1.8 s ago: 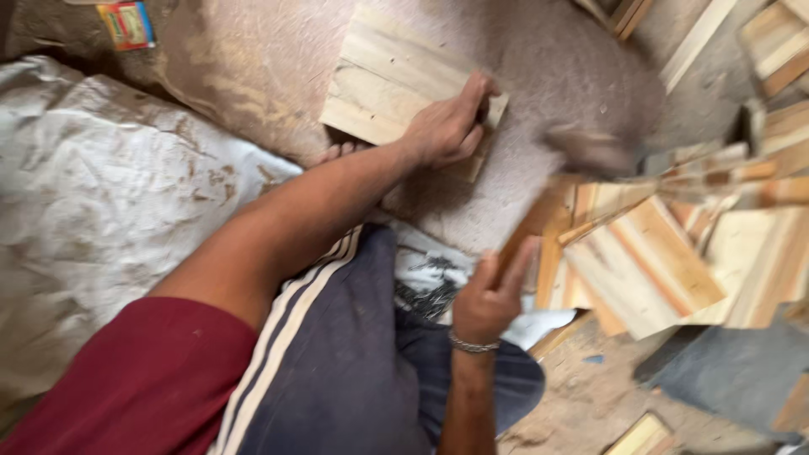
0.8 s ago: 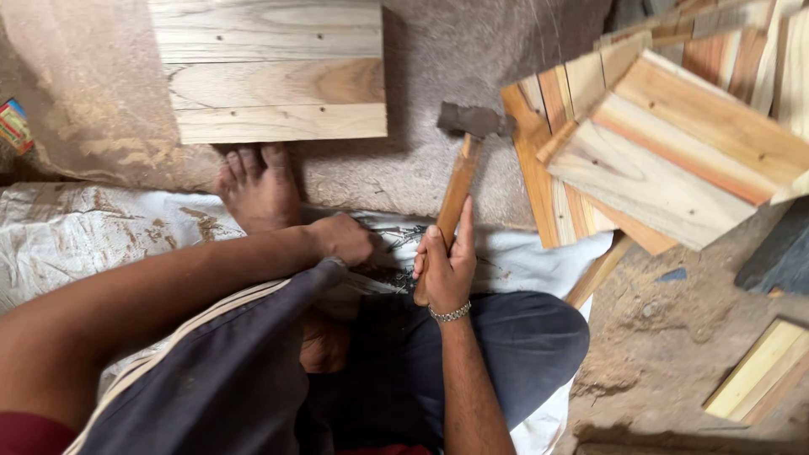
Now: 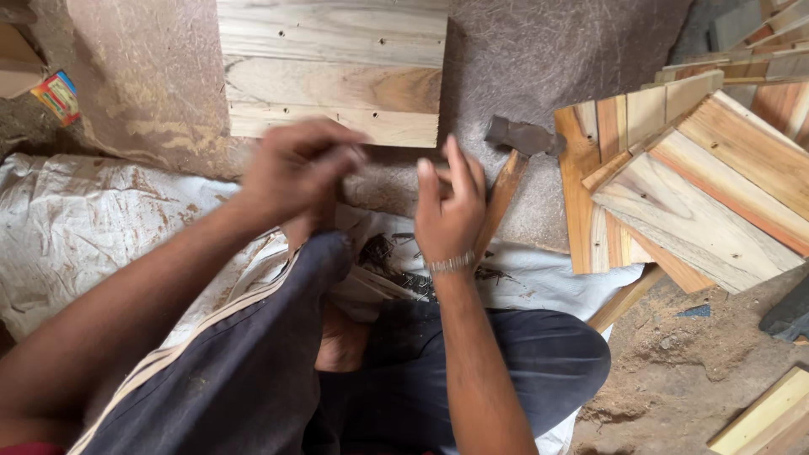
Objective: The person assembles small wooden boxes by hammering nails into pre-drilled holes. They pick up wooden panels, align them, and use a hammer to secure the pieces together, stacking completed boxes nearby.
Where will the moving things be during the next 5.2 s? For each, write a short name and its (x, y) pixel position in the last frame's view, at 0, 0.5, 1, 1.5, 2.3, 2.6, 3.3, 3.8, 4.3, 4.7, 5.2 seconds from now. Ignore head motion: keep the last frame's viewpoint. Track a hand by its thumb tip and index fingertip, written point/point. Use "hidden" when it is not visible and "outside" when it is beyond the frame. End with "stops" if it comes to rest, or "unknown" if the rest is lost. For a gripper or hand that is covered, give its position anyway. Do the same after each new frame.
ball-peen hammer with wooden handle: (502, 196) (502, 196) (502, 196) (502, 196) (444, 212) (446, 257) (566, 186) (507, 121) (438, 119) (454, 92) (364, 115)
slatted wooden box: (335, 70) (350, 60) (355, 32) (352, 41) outside outside outside outside outside stops
small dark nail: hidden (254, 120) hidden hidden (177, 80) stops
left hand: (348, 153)/(357, 142) (264, 129)/(272, 126) (271, 82)/(272, 90) (225, 63)/(198, 50) outside (399, 31)/outside (406, 39)/outside (405, 34)/outside (405, 31)/outside (411, 26)/outside (414, 25)/outside
right hand: (424, 170)/(448, 143) (444, 138)/(456, 123) (445, 129)/(450, 118) (501, 209)/(532, 198) (437, 233)/(456, 214) (442, 280)/(459, 242) (530, 279)/(618, 226) (492, 262)/(552, 165) (488, 260)/(544, 171) (496, 236)/(564, 134) (460, 250)/(499, 156)

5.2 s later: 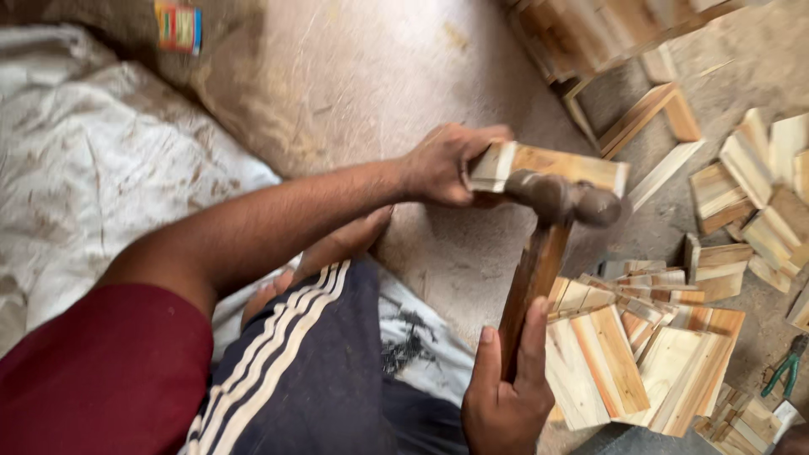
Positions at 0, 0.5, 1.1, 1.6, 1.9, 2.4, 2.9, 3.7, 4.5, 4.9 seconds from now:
ball-peen hammer with wooden handle: (541, 265) (576, 279) (593, 271) (653, 297) (660, 290) (572, 267) (553, 294) (446, 346) stops
slatted wooden box: (550, 169) (548, 170) (547, 168) (548, 172) (549, 172) (546, 167) (548, 168) (487, 174) (462, 162) (463, 158)
left hand: (510, 199)/(506, 164) (507, 200)/(502, 164) (503, 197)/(500, 162) (505, 197)/(499, 163) (504, 194)/(498, 163) (506, 195)/(500, 161) (509, 188)/(506, 153) (432, 129)/(437, 131) (305, 105)/(295, 101) (308, 116)/(297, 113)
right hand: (497, 343)/(556, 306) (510, 349)/(565, 313) (538, 338)/(597, 304) (565, 334)/(633, 306) (562, 334)/(635, 305) (521, 338)/(578, 301) (494, 350)/(549, 318) (475, 298)/(500, 278) (479, 234)/(484, 224) (481, 228)/(481, 222)

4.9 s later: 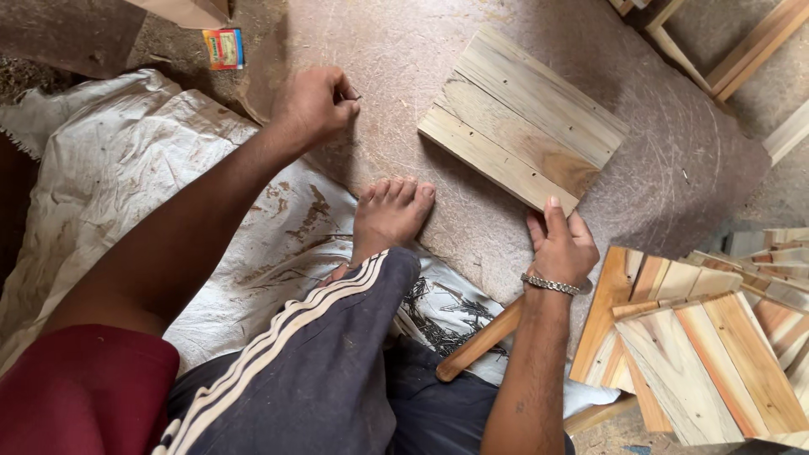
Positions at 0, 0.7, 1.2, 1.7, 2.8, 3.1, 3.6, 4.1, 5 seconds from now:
ball-peen hammer with wooden handle: (499, 327) (499, 327) (499, 327) (518, 317) (623, 297) (681, 324) (607, 297) outside (509, 315)
slatted wooden box: (523, 123) (510, 122) (504, 120) (502, 119) (510, 123) (511, 123) (514, 120) (522, 116) (538, 130)
small dark nail: (355, 99) (548, 184) (586, 207) (582, 207) (577, 212) (580, 210) hidden hidden hidden
left hand: (354, 107)/(344, 106) (509, 177)/(516, 172) (555, 194)/(555, 185) (549, 189)/(548, 186) (556, 205)/(603, 147) (557, 201)/(607, 142) (545, 173)/(588, 136) (570, 169)/(589, 135) (555, 69)/(554, 46)
right hand: (555, 202)/(556, 196) (536, 197)/(542, 193) (536, 200)/(541, 196) (476, 325)/(494, 327) (535, 314)/(587, 292) (552, 324)/(612, 313) (529, 311)/(576, 292) outside (472, 349)/(520, 332)

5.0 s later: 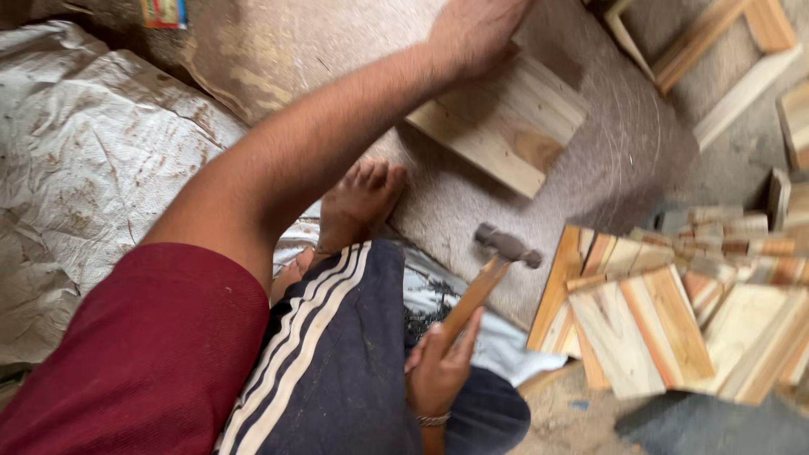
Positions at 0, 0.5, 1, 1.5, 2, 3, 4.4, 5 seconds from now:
ball-peen hammer with wooden handle: (478, 291) (527, 218) (488, 297) (491, 261) (488, 260) (477, 249) (469, 245) (429, 275)
slatted wooden box: (499, 111) (495, 105) (497, 106) (433, 132) (438, 134) (408, 125) (399, 122) (405, 124)
left hand: (517, 51)/(517, 28) (439, 135)/(413, 140) (477, 37)/(463, 27) (411, 99)/(380, 96) (479, 122)/(473, 94) (393, 291)/(405, 288) (478, 146)/(486, 144) (483, 137)/(484, 137)
right hand: (439, 324)/(482, 306) (498, 239)/(543, 217) (461, 311)/(502, 293) (466, 291)/(498, 267) (459, 286)/(486, 271) (451, 278)/(476, 267) (439, 265)/(473, 245) (402, 297)/(438, 276)

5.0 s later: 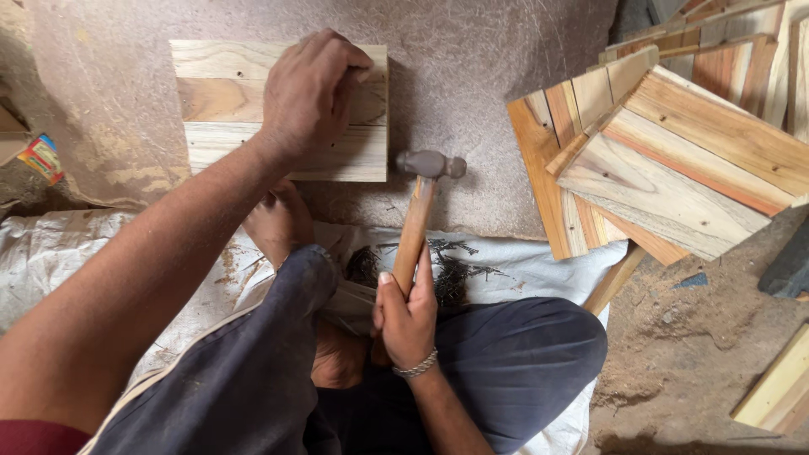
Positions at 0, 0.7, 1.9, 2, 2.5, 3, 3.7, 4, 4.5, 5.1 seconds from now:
ball-peen hammer with wooden handle: (412, 236) (414, 240) (460, 113) (476, 91) (585, 51) outside (619, 138) (474, 224) (446, 222) (441, 220)
slatted wooden box: (281, 111) (280, 112) (293, 103) (292, 101) (292, 100) (291, 98) (292, 98) (283, 107) stops
small dark nail: hidden (377, 68) (407, 64) (409, 63) hidden hidden hidden hidden hidden hidden
left hand: (358, 66)/(356, 65) (366, 61)/(370, 64) (400, 71)/outside (400, 71)/outside (375, 54)/outside (373, 53)/outside (370, 39)/outside (423, 209)/(428, 185) (362, 283)/(361, 279) (359, 130)/(362, 131)
right hand: (388, 275)/(423, 232) (392, 280)/(418, 236) (447, 199)/(477, 139) (440, 193)/(475, 136) (495, 194)/(561, 133) (559, 163)/(645, 84) (503, 226)/(578, 200) (450, 267)/(493, 224) (429, 262)/(461, 221) (424, 256)/(453, 215)

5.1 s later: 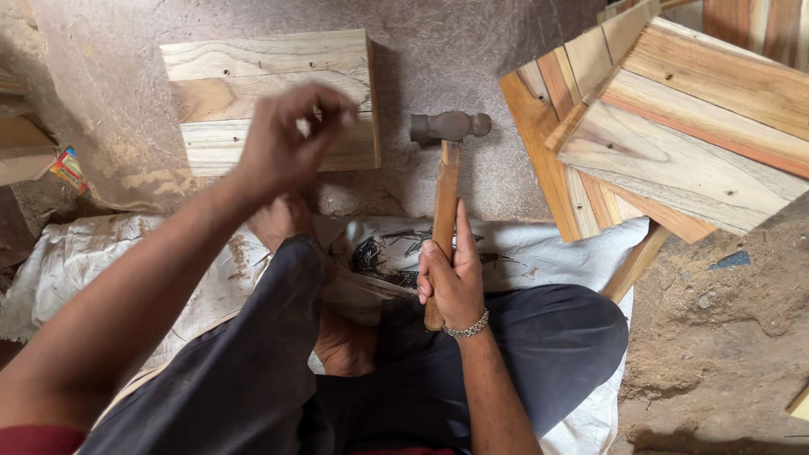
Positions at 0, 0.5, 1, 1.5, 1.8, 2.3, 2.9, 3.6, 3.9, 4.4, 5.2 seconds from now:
ball-peen hammer with wooden handle: (445, 206) (455, 201) (460, 190) (449, 116) (429, 134) (683, 132) (750, 319) (481, 198) (478, 207) (417, 215) (450, 219)
small dark nail: (350, 118) (378, 71) (393, 72) (398, 72) (393, 74) hidden hidden hidden hidden hidden hidden
left hand: (352, 118)/(354, 119) (368, 69)/(372, 68) (385, 80)/(386, 67) (395, 77)/outside (399, 76)/outside (369, 64)/outside (373, 39)/outside (363, 48)/outside (417, 258)/(419, 250) (385, 267)/(394, 259) (347, 116)/(352, 115)
right hand: (428, 243)/(459, 200) (439, 243)/(471, 200) (441, 245)/(478, 197) (443, 201)/(467, 140) (432, 205)/(454, 148) (495, 205)/(586, 174) (726, 243)/outside (449, 251)/(499, 207) (445, 256)/(490, 214) (406, 273)/(437, 229) (428, 259)/(465, 216)

